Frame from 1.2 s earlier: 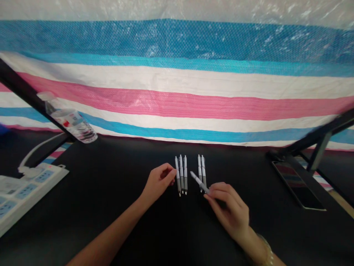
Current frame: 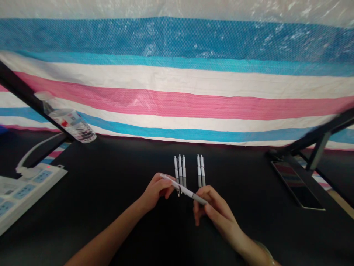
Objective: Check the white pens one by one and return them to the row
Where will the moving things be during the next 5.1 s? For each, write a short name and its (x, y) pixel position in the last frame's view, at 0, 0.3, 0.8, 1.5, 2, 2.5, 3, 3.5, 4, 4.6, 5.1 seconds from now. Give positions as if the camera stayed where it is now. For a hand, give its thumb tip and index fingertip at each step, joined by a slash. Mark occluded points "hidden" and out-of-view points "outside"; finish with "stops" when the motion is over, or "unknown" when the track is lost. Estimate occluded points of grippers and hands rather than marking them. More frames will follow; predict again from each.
white pen with gray grip: (185, 191) (181, 196) (180, 197) (178, 203) (177, 200) (177, 200) (179, 199) (176, 194) (174, 190) (180, 198) (180, 199)
left hand: (173, 180)/(165, 199) (175, 185)/(166, 199) (175, 183)/(162, 194) (171, 186)/(159, 192) (171, 185)/(159, 191) (172, 184)/(159, 191) (173, 185)/(160, 191) (164, 172)/(151, 181) (159, 169)/(147, 178) (173, 185)/(161, 191) (173, 186)/(161, 191)
right hand: (205, 205)/(197, 203) (192, 209)/(190, 226) (192, 207)/(190, 223) (187, 221)/(184, 225) (187, 221)/(186, 222) (187, 223)/(188, 222) (186, 227)/(191, 222) (187, 230)/(193, 220) (189, 229)/(194, 220) (188, 223)/(194, 217) (191, 207)/(185, 224)

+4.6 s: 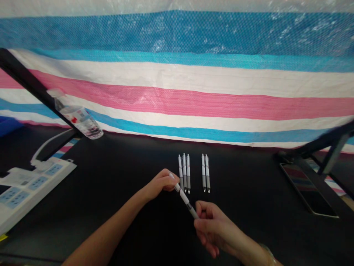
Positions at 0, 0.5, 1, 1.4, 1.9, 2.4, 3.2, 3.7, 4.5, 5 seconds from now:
white pen with gray grip: (184, 197) (184, 198) (184, 196) (183, 194) (183, 194) (183, 201) (181, 181) (181, 181) (178, 178) (179, 173)
left hand: (178, 184)/(165, 189) (177, 184)/(165, 189) (176, 182)/(165, 186) (176, 182)/(164, 186) (176, 182)/(164, 186) (176, 187)/(163, 193) (183, 174)/(179, 152) (182, 171)/(181, 155) (180, 167)/(178, 152) (178, 167)/(171, 150)
right hand: (193, 222)/(199, 217) (196, 207)/(189, 223) (194, 209)/(189, 218) (190, 217)/(188, 214) (193, 211)/(194, 225) (196, 223)/(202, 239) (193, 211)/(181, 217) (193, 215)/(182, 216) stops

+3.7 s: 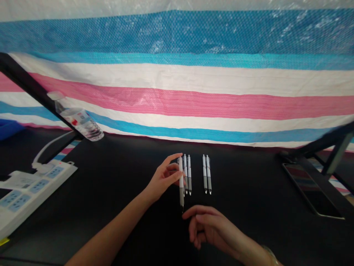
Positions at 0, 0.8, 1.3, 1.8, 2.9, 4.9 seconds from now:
white pen with gray grip: (181, 183) (178, 180) (179, 175) stops
white pen with gray grip: (205, 174) (205, 174) (205, 174) (205, 174) (211, 197) (186, 203)
left hand: (183, 172)/(182, 156) (181, 169)/(179, 153) (179, 169)/(172, 151) (179, 171)/(179, 161) (199, 199)/(196, 222) (173, 193)/(167, 208)
right hand: (194, 217)/(184, 219) (195, 220)/(185, 220) (195, 220)/(185, 221) (208, 199)/(195, 186) (234, 195)/(236, 200) (210, 212)/(208, 225)

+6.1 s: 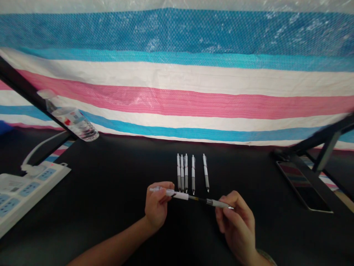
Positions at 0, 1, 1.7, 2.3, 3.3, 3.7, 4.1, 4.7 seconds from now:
white pen with gray grip: (189, 197) (190, 197) (183, 199) (181, 200) (182, 204) (181, 202) (182, 192) (180, 182)
left hand: (166, 188)/(162, 205) (167, 188)/(168, 201) (169, 190)/(162, 205) (169, 188)/(162, 203) (170, 192)/(163, 204) (170, 191)/(161, 204) (173, 179)/(172, 195) (183, 177)/(173, 155)
right hand: (226, 205)/(223, 207) (219, 206)/(218, 207) (203, 210)/(199, 211) (201, 210)/(197, 213) (204, 214)/(196, 225) (198, 210)/(203, 233) (200, 199)/(200, 219) (198, 200)/(189, 206)

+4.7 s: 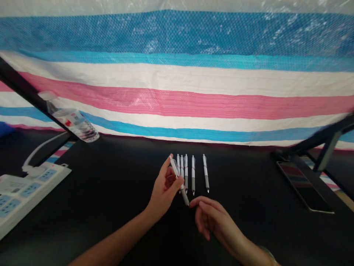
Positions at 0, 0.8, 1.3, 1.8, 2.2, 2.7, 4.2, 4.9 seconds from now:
white pen with gray grip: (180, 183) (179, 187) (179, 184) (178, 182) (177, 176) (178, 177) (177, 174) (177, 174)
white pen with gray grip: (206, 173) (206, 173) (206, 173) (206, 173) (206, 173) (206, 173) (195, 202) (191, 206)
left hand: (183, 177)/(172, 156) (184, 178)/(176, 161) (183, 176)/(174, 157) (182, 174)/(174, 158) (178, 169)/(174, 154) (177, 173)/(179, 165) (180, 197)/(183, 211) (176, 191)/(175, 210)
right hand: (198, 201)/(188, 207) (197, 206)/(191, 209) (197, 206)/(191, 209) (197, 206)/(192, 210) (197, 206)/(191, 210) (202, 198)/(197, 194) (215, 199)/(206, 198) (211, 215)/(205, 206)

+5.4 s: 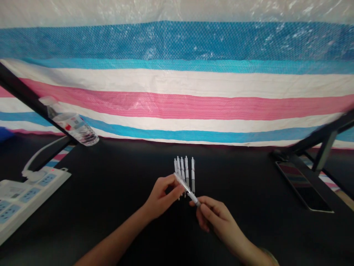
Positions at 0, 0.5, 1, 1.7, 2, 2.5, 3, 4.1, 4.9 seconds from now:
white pen with gray grip: (188, 190) (187, 202) (187, 202) (178, 203) (178, 203) (177, 201) (178, 203) (176, 202) (178, 204)
left hand: (183, 186)/(178, 199) (188, 191)/(189, 194) (185, 192)/(187, 196) (173, 176)/(174, 186) (172, 176)/(174, 186) (172, 176)/(173, 185) (172, 177)/(173, 187) (164, 171)/(167, 180) (167, 175)/(171, 184)
right hand: (198, 207)/(190, 210) (192, 222)/(189, 236) (193, 216)/(193, 226) (189, 219)/(187, 238) (189, 221)/(185, 233) (190, 220)/(188, 230) (188, 223)/(187, 230) (188, 241)/(191, 230) (188, 243)/(191, 232)

